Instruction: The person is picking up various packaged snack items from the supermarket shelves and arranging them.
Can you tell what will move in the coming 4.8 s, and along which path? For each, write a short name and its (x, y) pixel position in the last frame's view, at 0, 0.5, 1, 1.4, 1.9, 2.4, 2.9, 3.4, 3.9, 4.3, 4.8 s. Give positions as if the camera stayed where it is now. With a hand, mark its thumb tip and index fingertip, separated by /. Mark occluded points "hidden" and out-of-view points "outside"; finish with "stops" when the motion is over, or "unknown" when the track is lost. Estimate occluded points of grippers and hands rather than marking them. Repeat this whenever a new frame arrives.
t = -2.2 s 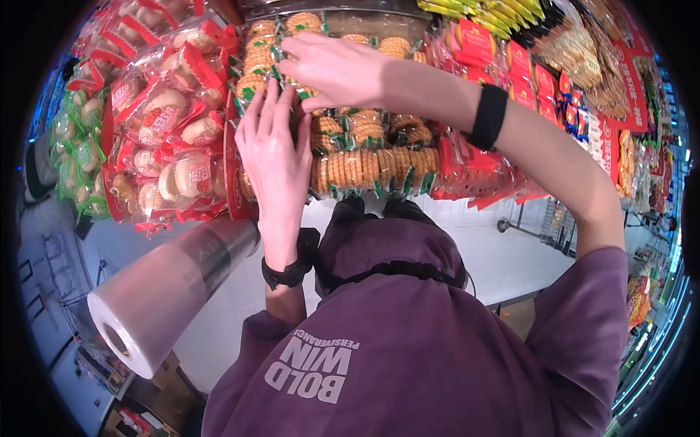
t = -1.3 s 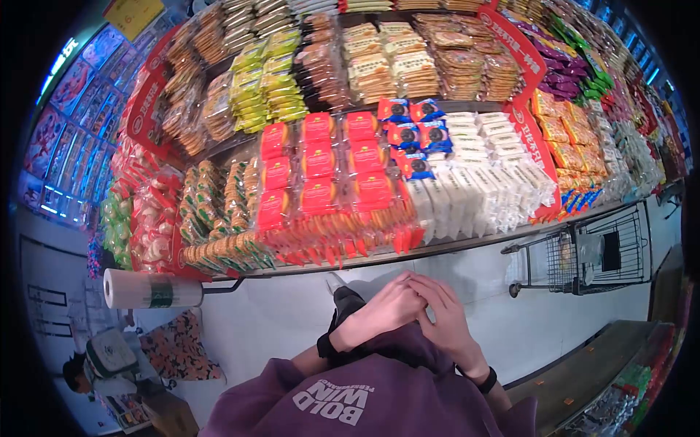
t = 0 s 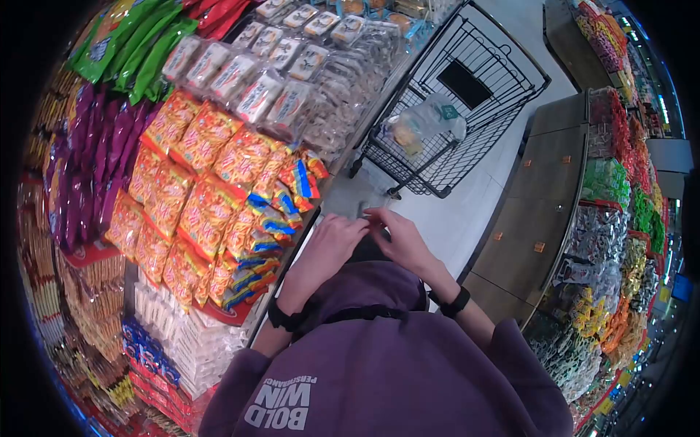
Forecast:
clear plastic bag with green print holding snacks: (424, 126) (416, 116) (411, 112) (404, 124) (395, 134) (395, 130) (399, 129) (400, 129) (413, 119) (418, 113) (418, 113)
white wafer pack with green oval label: hidden hidden hidden hidden hidden hidden hidden hidden (405, 123) (415, 104) (417, 99)
left hand: (358, 235)/(361, 225) (380, 149)/(381, 145) (416, 116)/(402, 110) (399, 109)/(394, 96) (396, 116)/(394, 101) (386, 114)/(386, 98) (390, 117)/(389, 99) (388, 119)/(390, 97) (387, 121)/(384, 105) (416, 104)/(400, 96) (417, 111)/(408, 88)
right hand: (370, 230)/(367, 214) (416, 127)/(423, 112) (399, 129)/(399, 130) (412, 129)/(409, 124) (382, 125)/(382, 126) (380, 118)/(379, 122) (394, 124)/(389, 128) (395, 125)/(390, 129) (406, 121)/(400, 124) (419, 112)/(421, 101) (420, 114)/(419, 90)

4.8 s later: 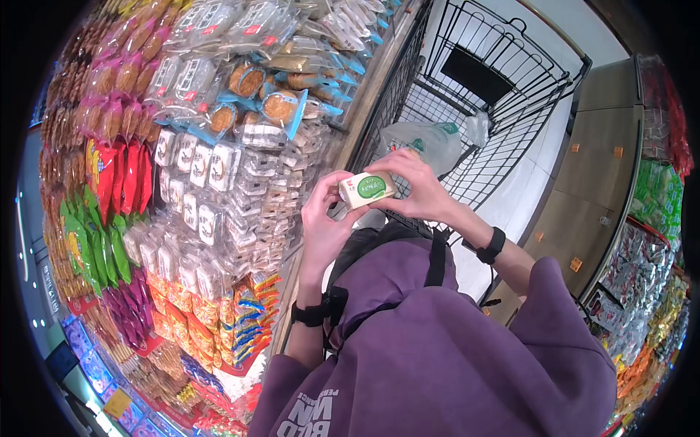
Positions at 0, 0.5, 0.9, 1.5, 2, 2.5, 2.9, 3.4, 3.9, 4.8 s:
white wafer pack with green oval label: (367, 188) (347, 213) (336, 227) (326, 237) (300, 246) (277, 263) (273, 263) (278, 277) (307, 257) (283, 271)
left hand: (368, 208)/(349, 176) (353, 232)/(328, 202) (345, 243)/(317, 213) (338, 253)/(304, 222) (298, 244)/(281, 222) (287, 272)/(253, 248) (284, 273)/(251, 258) (281, 280)/(261, 269) (299, 280)/(287, 259) (295, 292)/(267, 271)
right hand: (376, 207)/(370, 171) (357, 234)/(346, 194) (349, 240)/(336, 206) (342, 252)/(324, 217) (318, 264)/(303, 228) (298, 271)/(283, 231) (298, 265)/(281, 236) (301, 263)/(271, 259) (321, 254)/(290, 242) (298, 271)/(284, 239)

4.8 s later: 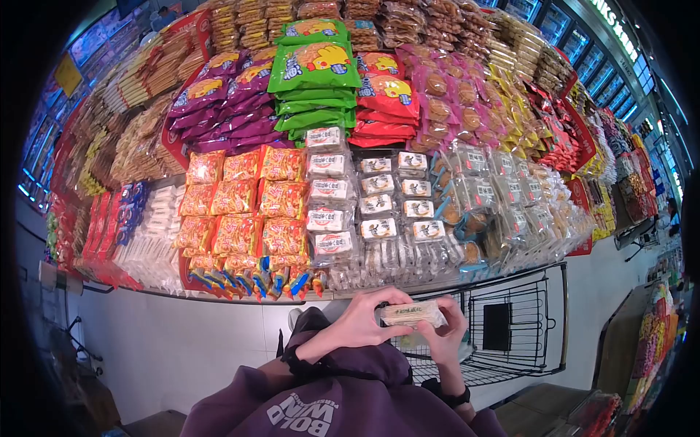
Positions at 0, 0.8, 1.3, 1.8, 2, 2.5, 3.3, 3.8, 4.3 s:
white wafer pack with green oval label: (411, 315) (272, 307) (189, 298) (187, 319) (185, 323) (176, 293) (138, 262) (125, 264) (133, 249)
left hand: (410, 331)/(410, 305) (267, 328)/(260, 290) (190, 319)/(191, 280) (190, 339)/(184, 302) (190, 341)/(179, 305) (181, 314)/(171, 276) (140, 276)/(136, 249) (126, 280)/(123, 251) (123, 270)/(117, 236)
right hand: (414, 323)/(431, 304) (281, 318)/(289, 298) (208, 317)/(190, 306) (199, 334)/(186, 310) (196, 334)/(181, 310) (188, 308)/(172, 281) (147, 277)/(136, 248) (132, 280)/(124, 253) (135, 262)/(131, 239)

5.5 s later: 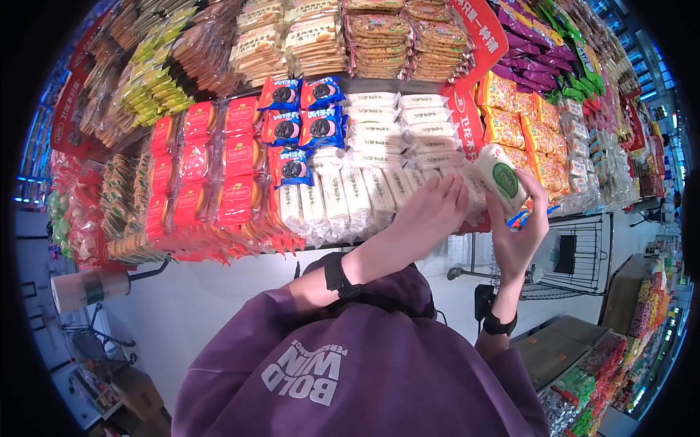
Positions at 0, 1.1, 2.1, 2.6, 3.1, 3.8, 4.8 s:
white wafer pack with green oval label: hidden (455, 167) (422, 98) (426, 98) (425, 97) (431, 98) (431, 98)
left hand: (444, 213)/(458, 183) (399, 216)/(421, 185) (405, 218)/(414, 187) (409, 216)/(414, 186) (410, 219)/(417, 188) (422, 225)/(431, 190) (516, 262)/(539, 244)

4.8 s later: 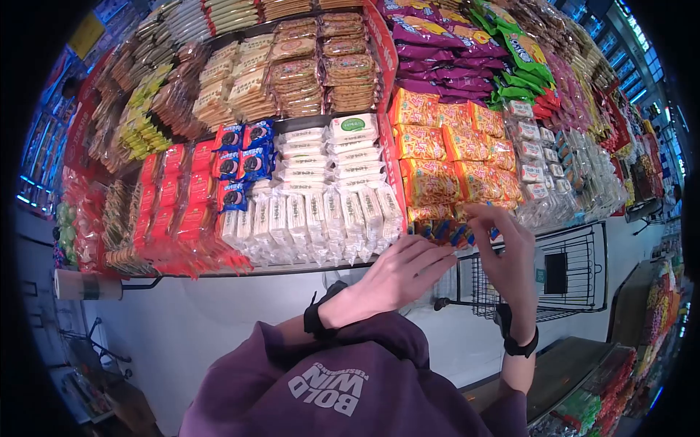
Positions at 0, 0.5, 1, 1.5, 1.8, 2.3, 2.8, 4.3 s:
white wafer pack with green oval label: (353, 127) (341, 133) (321, 145) (308, 181) (300, 184) (289, 189) (292, 190) (292, 199)
left hand: (430, 276)/(451, 254) (331, 267)/(348, 253) (289, 195)/(260, 149) (292, 203)/(271, 158) (304, 217)/(300, 179) (283, 196)/(294, 190) (283, 204)/(295, 198) (296, 229)/(273, 170)
right hand: (477, 224)/(473, 207) (350, 132)/(334, 123) (327, 158)/(315, 117) (309, 203)/(317, 139) (285, 188)/(297, 128) (287, 174)/(287, 165) (290, 169)/(286, 161) (294, 215)/(285, 169)

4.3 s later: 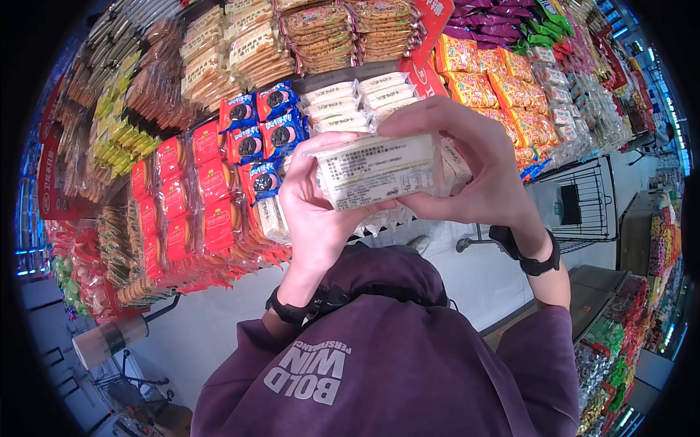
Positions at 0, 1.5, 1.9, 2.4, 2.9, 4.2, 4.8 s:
white wafer pack with green oval label: (378, 170) (383, 153) (389, 159) (368, 167) (387, 175) (366, 156) (379, 84)
left hand: (396, 208)/(349, 137) (371, 179)/(346, 123) (389, 197)/(362, 133) (393, 193)/(355, 134) (397, 196)/(370, 147) (368, 167)/(361, 144) (380, 196)/(358, 139)
right hand: (406, 193)/(392, 134) (402, 176)/(411, 123) (404, 182)/(406, 123) (401, 175)/(410, 115) (404, 182)/(400, 130) (390, 185)/(384, 137) (403, 86)/(386, 71)

